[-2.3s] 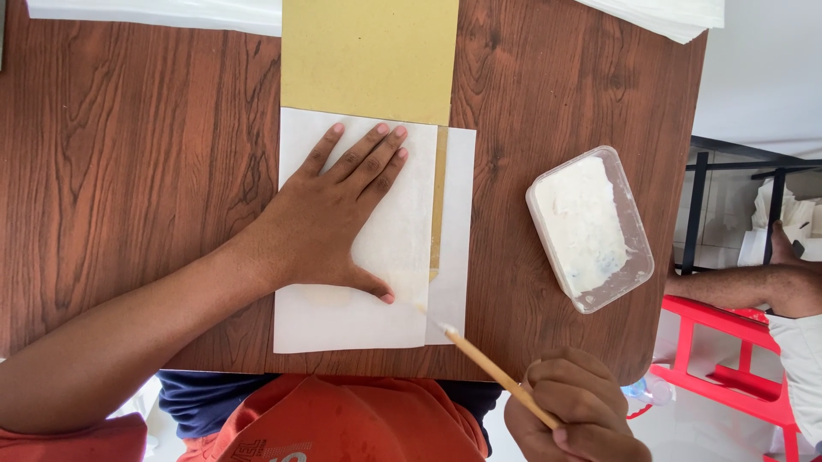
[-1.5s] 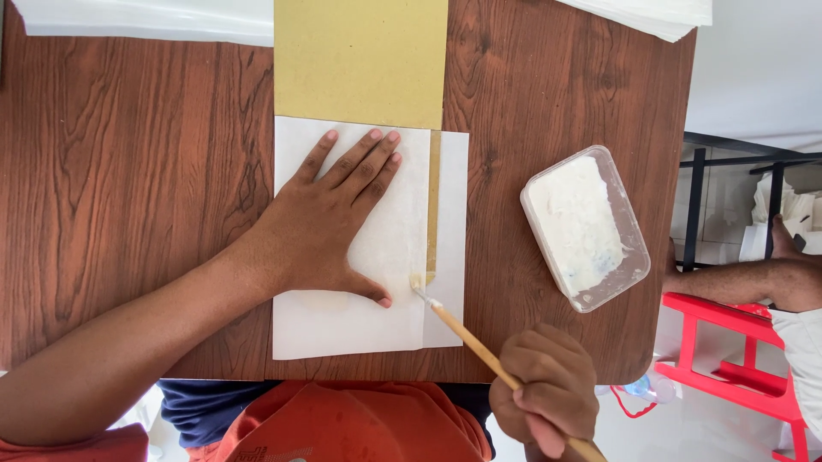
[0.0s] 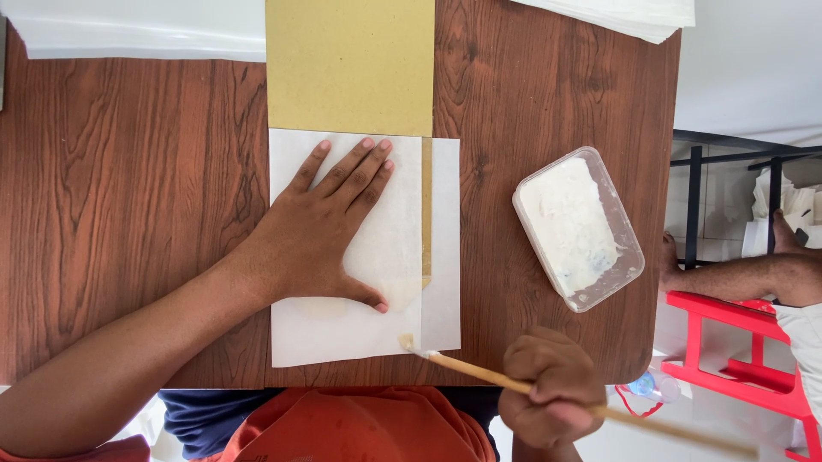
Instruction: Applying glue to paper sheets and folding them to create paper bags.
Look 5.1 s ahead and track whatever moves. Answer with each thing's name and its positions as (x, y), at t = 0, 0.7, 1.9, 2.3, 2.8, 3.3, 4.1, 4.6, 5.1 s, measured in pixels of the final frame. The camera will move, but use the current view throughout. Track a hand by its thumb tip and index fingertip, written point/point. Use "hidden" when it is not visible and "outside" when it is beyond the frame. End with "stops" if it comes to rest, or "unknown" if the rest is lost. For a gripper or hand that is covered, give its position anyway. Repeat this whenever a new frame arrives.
wooden glue brush: (565, 402) (648, 217) (616, 223) stops
white paper sheet: (363, 246) (363, 246) (363, 246) (363, 246) (363, 246) (363, 246) (356, 259) stops
left hand: (387, 315)/(389, 161) (378, 280)/(396, 157) (381, 295)/(396, 161) (385, 298)/(389, 163) stops
right hand: (580, 410)/(543, 394) (678, 193)/(662, 199) (676, 285)/(652, 301) (430, 288)/(468, 246) (420, 277)/(444, 242) (422, 274)/(447, 233) (430, 255)/(479, 203) (429, 211)/(437, 195) (415, 194)/(420, 203)

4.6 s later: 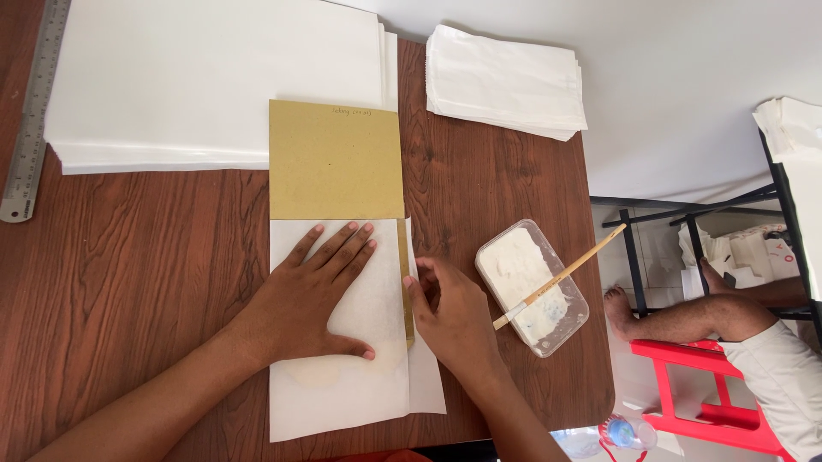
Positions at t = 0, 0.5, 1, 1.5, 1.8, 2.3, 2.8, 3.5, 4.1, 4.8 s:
right hand: (409, 277)/(414, 264) (397, 264)/(402, 271) (395, 263)/(402, 274) (395, 267)/(403, 277) (395, 267)/(402, 277) (395, 269)/(403, 278) (395, 269)/(404, 279) (392, 295)/(395, 288) (405, 402)/(420, 386) (397, 406)/(398, 410)

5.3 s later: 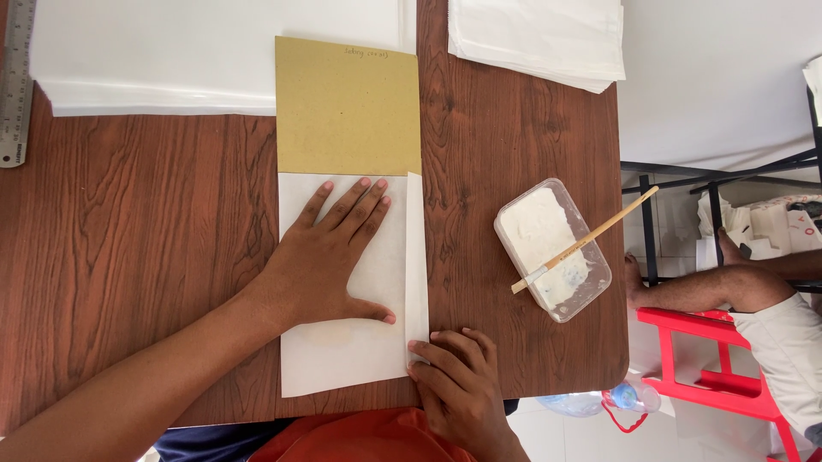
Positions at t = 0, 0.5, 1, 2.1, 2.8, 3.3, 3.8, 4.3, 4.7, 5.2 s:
left hand: (397, 324)/(387, 196) (396, 327)/(388, 199) (396, 328)/(386, 200) (394, 327)/(385, 198) (405, 295)/(401, 205) (404, 276)/(398, 204) (405, 268)/(397, 203) (406, 268)/(394, 204) (395, 253)/(396, 211) (400, 254)/(393, 203)
right hand: (415, 368)/(411, 372) (442, 359)/(438, 357) (405, 284)/(421, 217) (394, 295)/(425, 268) (415, 325)/(418, 324) (413, 358)/(420, 345) (413, 368)/(408, 371) (428, 342)/(418, 312) (373, 275)/(407, 201) (384, 399)/(402, 294)

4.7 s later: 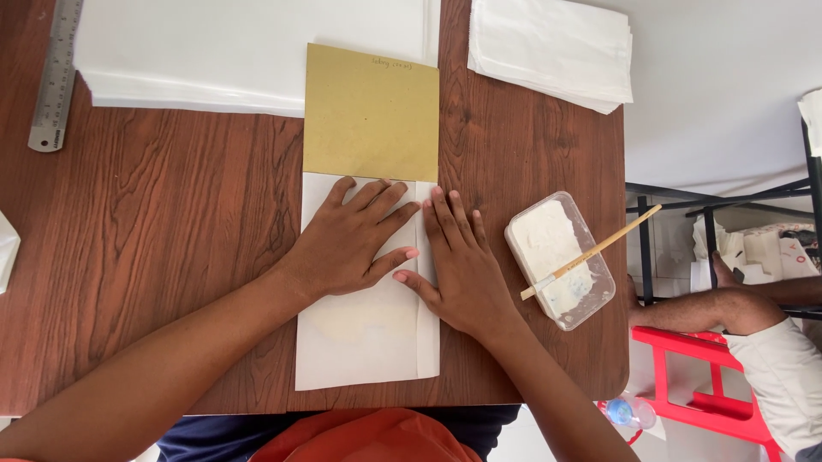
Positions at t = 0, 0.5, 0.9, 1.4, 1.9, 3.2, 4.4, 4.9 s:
left hand: (412, 254)/(412, 213) (417, 254)/(412, 206) (417, 254)/(411, 204) (416, 254)/(411, 206) (413, 246)/(409, 203) (413, 231)/(411, 199) stops
right hand: (389, 274)/(425, 204) (397, 393)/(417, 293) (389, 454)/(413, 350) (422, 461)/(418, 382) (415, 349)/(422, 286) (438, 376)/(431, 332) (405, 443)/(418, 366) (420, 406)/(415, 354)

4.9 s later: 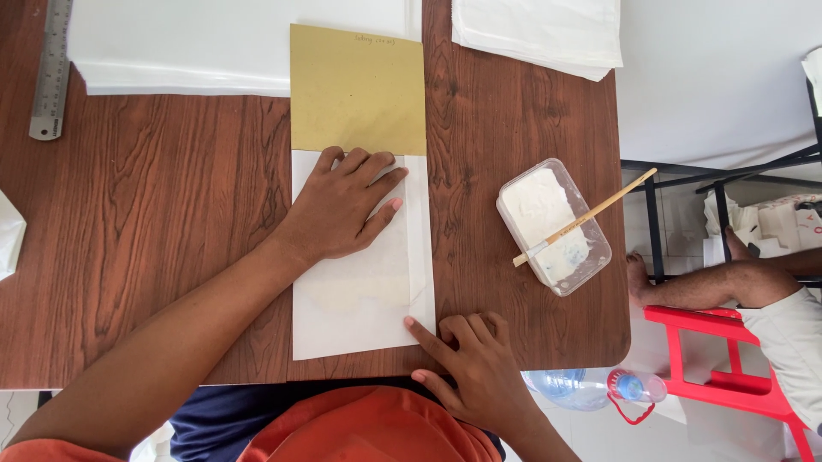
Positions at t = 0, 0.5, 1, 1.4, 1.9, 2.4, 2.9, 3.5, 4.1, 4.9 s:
left hand: (397, 201)/(399, 174) (398, 200)/(398, 174) (398, 198)/(403, 174) (403, 205)/(402, 174) (403, 207)/(403, 176) (398, 202)/(399, 178) (394, 201)/(405, 171) (394, 205)/(399, 178) (345, 377)/(374, 308) (335, 368)/(364, 325)
right hand: (416, 370)/(409, 321) (413, 360)/(415, 306) (420, 380)/(414, 323) (428, 372)/(416, 318) (415, 390)/(407, 329) (443, 364)/(429, 336) (390, 299)/(405, 220) (431, 441)/(416, 370) (461, 316)/(453, 301) (470, 318)/(459, 302)

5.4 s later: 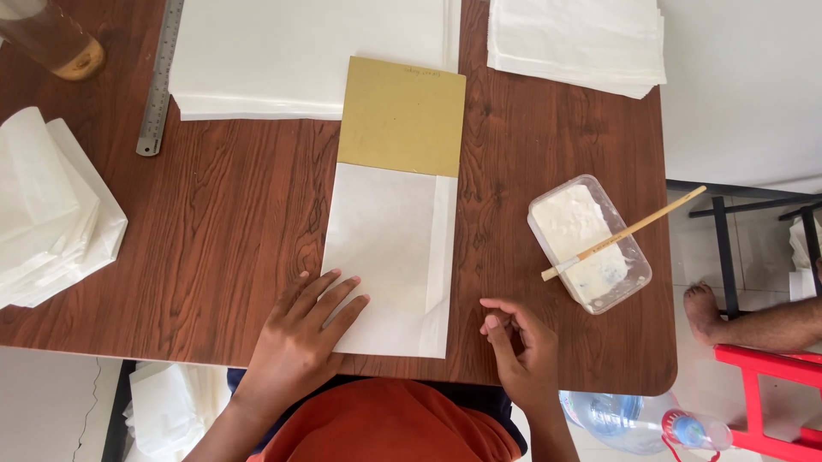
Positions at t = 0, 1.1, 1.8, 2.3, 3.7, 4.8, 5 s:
white paper sheet: (389, 262) (387, 260) (387, 250) (391, 242) stops
left hand: (322, 329)/(361, 299) (384, 326)/(388, 267) (385, 252)/(370, 266) (388, 240)/(381, 246) (392, 219)/(386, 222) (368, 221)/(383, 225) (374, 253)/(395, 237)
right hand: (489, 318)/(481, 305) (436, 290)/(437, 288) (400, 272)/(402, 259) (406, 242)/(406, 253) (409, 228)/(410, 233) stops

